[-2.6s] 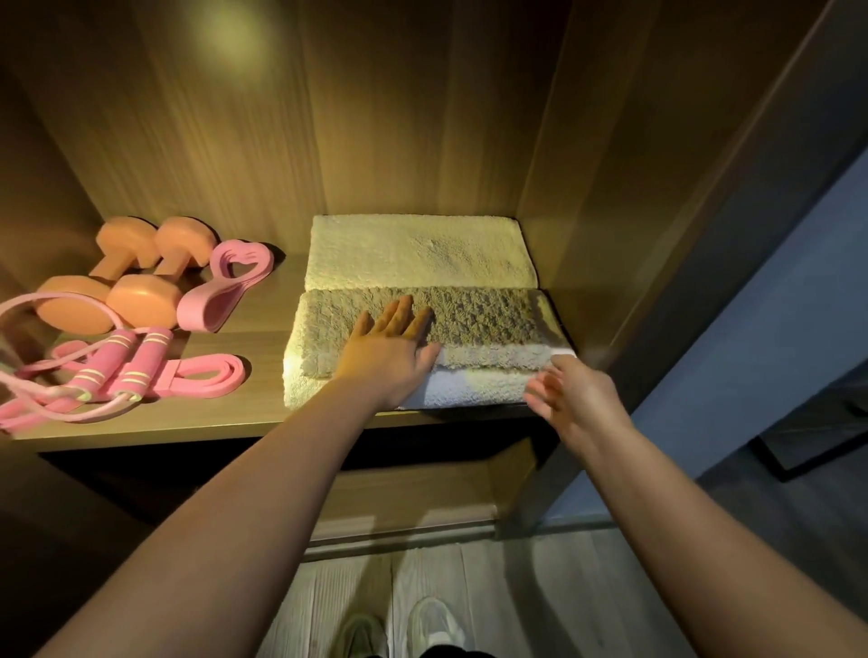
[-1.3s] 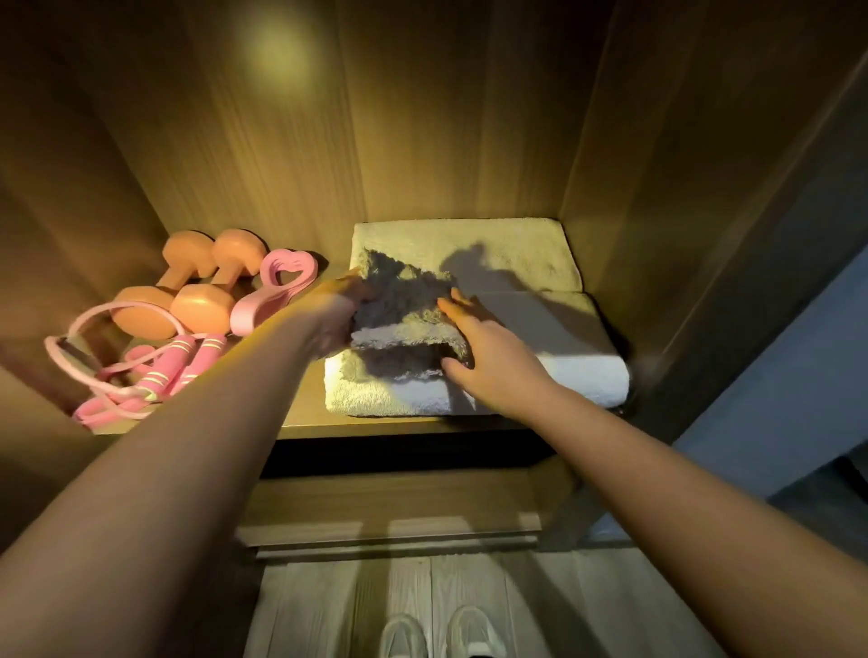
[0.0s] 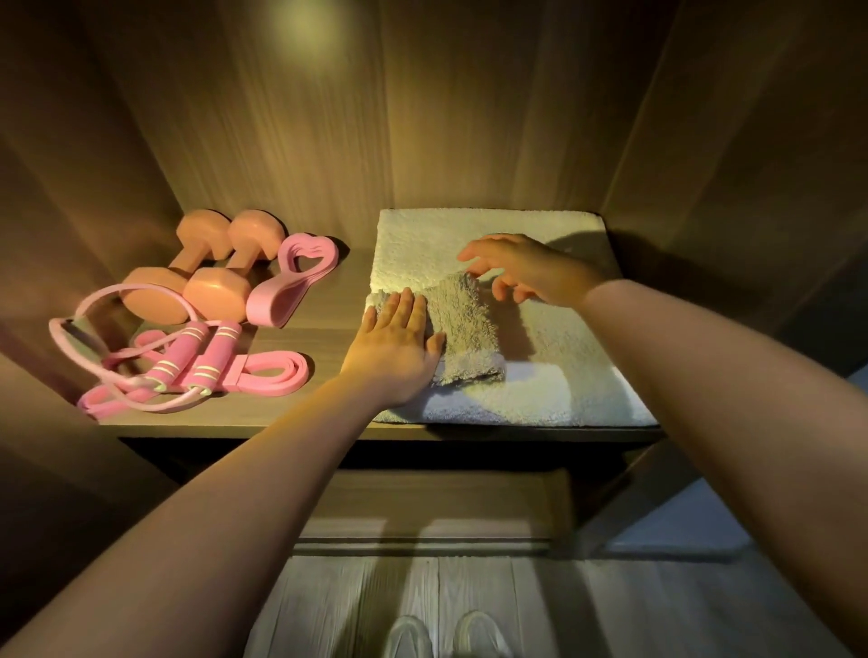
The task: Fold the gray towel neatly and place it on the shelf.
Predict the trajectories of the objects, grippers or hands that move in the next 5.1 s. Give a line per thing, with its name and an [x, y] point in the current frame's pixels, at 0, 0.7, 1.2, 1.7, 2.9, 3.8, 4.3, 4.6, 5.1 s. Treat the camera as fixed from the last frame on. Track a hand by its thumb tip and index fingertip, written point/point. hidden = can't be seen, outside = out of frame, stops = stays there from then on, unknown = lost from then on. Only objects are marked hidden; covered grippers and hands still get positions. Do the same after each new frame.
gray textured towel: [442, 332] [441, 335] [439, 337] [444, 323] outside outside outside outside outside
left hand: [438, 330]/[418, 290] [438, 331]/[419, 288] [438, 331]/[422, 290] [426, 315]/[393, 280] outside unknown
right hand: [466, 247]/[461, 263] [440, 284]/[453, 283] [450, 294]/[491, 293] [473, 302]/[487, 297] outside outside outside outside outside

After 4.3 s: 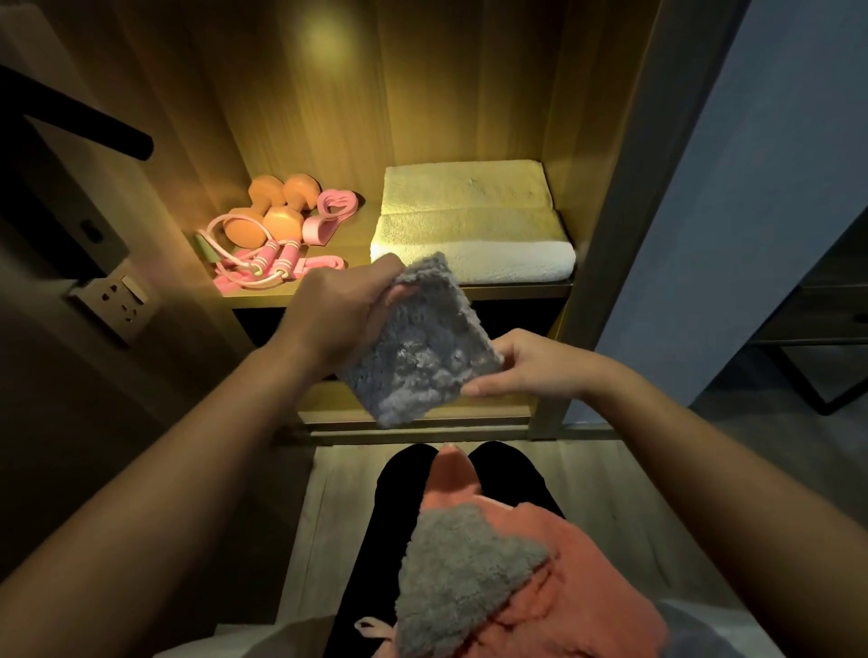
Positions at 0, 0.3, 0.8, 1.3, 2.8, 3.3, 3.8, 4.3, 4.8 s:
gray textured towel: [418, 343] [412, 314] [406, 309] [423, 306] [433, 240] [422, 176] [423, 180] [419, 190] [423, 181]
left hand: [408, 280]/[393, 282] [375, 251]/[373, 274] [356, 255]/[375, 288] [356, 267]/[380, 295] [389, 218]/[395, 239] [393, 165]/[395, 175] [388, 173]/[380, 169] [411, 189]/[404, 172] [407, 181]/[381, 161]
right hand: [461, 388]/[465, 391] [498, 323]/[486, 306] [430, 359]/[431, 342] [470, 355]/[474, 321] [464, 202]/[451, 227] [456, 163]/[450, 176] [451, 172]/[461, 154] [432, 185]/[435, 167] [447, 180]/[469, 160]

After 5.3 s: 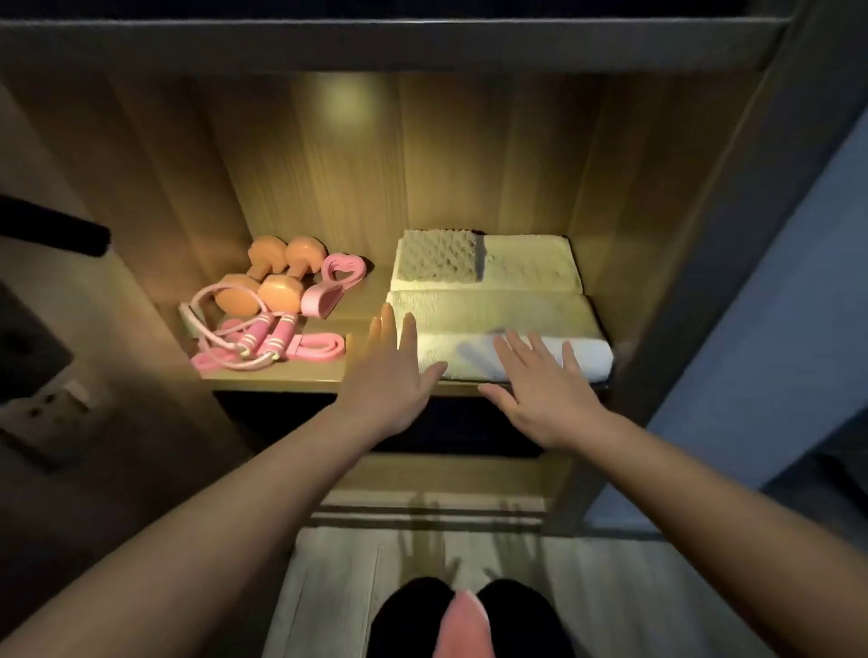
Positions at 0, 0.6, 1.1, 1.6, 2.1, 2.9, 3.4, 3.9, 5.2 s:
gray textured towel: outside outside outside outside outside outside [496, 630] [490, 412] [475, 351]
left hand: [442, 357]/[408, 310] outside/[440, 608] outside outside outside outside [340, 420]/[355, 419] [371, 365]/[377, 349] [411, 331]/[398, 316]
right hand: [481, 380]/[496, 331] outside/[520, 624] outside outside outside outside [680, 409]/[663, 406] [609, 335]/[593, 337] [534, 335]/[553, 322]

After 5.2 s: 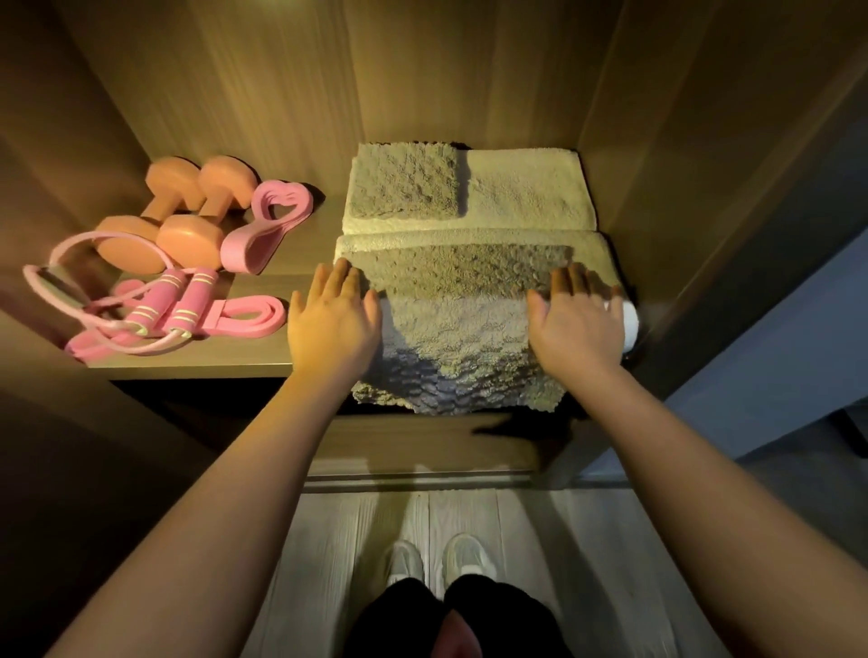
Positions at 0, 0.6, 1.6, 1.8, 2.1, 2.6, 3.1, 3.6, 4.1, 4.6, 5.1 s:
gray textured towel: [458, 323] [460, 320] [462, 341] [466, 321] [461, 300] [459, 296] [446, 296] [462, 296] [453, 299] [460, 298] [463, 297]
left hand: [370, 291]/[353, 268] [360, 399]/[350, 392] [313, 414]/[346, 396] [336, 343]/[341, 350] [343, 244]/[345, 257] [349, 246]/[341, 260] [498, 278]/[481, 249] [407, 269]/[372, 236] [403, 269]/[367, 237] [469, 266]/[447, 234] [468, 278]/[438, 241]
right hand: [536, 291]/[561, 269] [553, 399]/[571, 383] [634, 413]/[599, 396] [609, 343]/[601, 353] [582, 246]/[576, 265] [565, 244]/[569, 266] [560, 251]/[562, 247] [583, 247]/[582, 233] [463, 276]/[468, 243] [539, 276]/[551, 249] [592, 276]/[602, 266]

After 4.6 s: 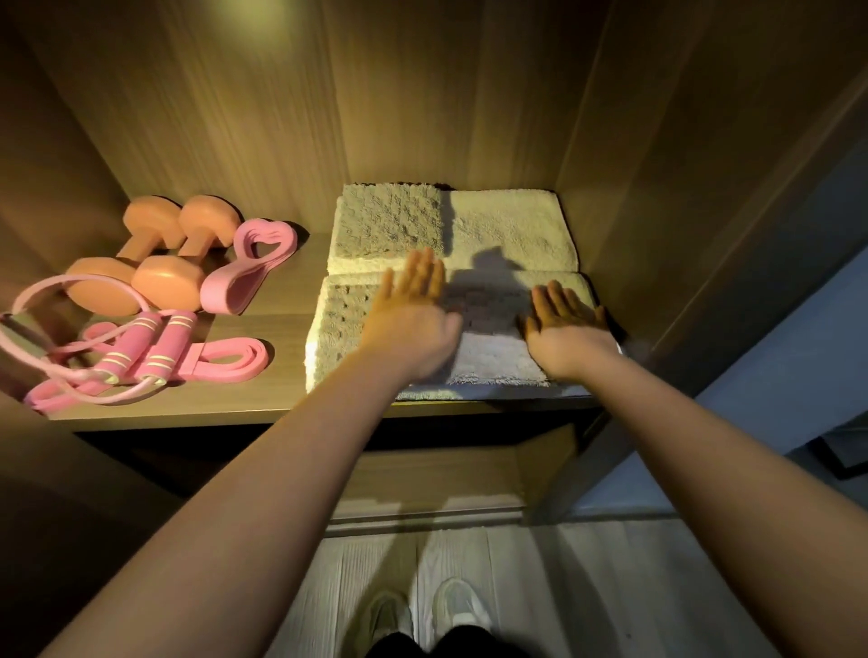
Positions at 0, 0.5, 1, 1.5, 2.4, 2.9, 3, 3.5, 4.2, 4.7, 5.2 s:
gray textured towel: [448, 336] [450, 337] [451, 337] [423, 342] [378, 330] [372, 333] [374, 333] [379, 328] [380, 329] [375, 480] outside
left hand: [456, 307]/[434, 274] [455, 318]/[424, 280] [456, 320]/[426, 279] [435, 248]/[467, 284] [329, 318]/[331, 293] [323, 346]/[314, 356] [328, 349]/[316, 357] [351, 327]/[346, 346] [369, 292]/[367, 305] [324, 444]/[331, 392] unknown
right hand: [525, 314]/[535, 286] [578, 317]/[587, 305] [558, 343]/[557, 349] [480, 281]/[481, 287] [418, 368]/[391, 319] [426, 374]/[389, 328] [427, 377]/[392, 328] [426, 374]/[393, 328] [423, 384]/[397, 330] [460, 471]/[460, 422] outside

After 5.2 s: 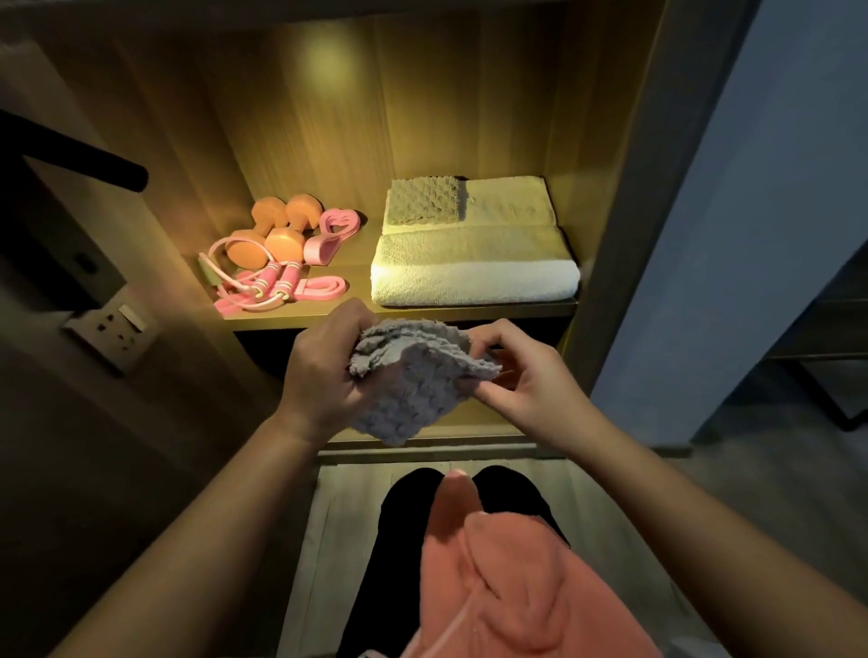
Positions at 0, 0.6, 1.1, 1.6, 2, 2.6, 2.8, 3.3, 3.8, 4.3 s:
gray textured towel: [414, 377] [421, 400] [426, 414] [430, 394] [443, 360] [426, 350] [436, 349] [433, 343] [427, 353] [444, 364]
left hand: [402, 337]/[378, 333] [407, 363]/[380, 352] [421, 346]/[406, 353] [409, 314]/[400, 333] [428, 296]/[419, 314] [382, 329]/[381, 325] [395, 334]/[398, 327] [381, 335]/[382, 331] [384, 330]/[378, 321] [414, 349]/[418, 339]
right hand: [456, 382]/[469, 358] [464, 411]/[452, 382] [478, 411]/[487, 407] [484, 382]/[483, 373] [459, 369]/[456, 351] [451, 397]/[473, 339] [469, 373]/[484, 330] [487, 362]/[484, 345] [489, 371]/[469, 378] [502, 348]/[452, 337]

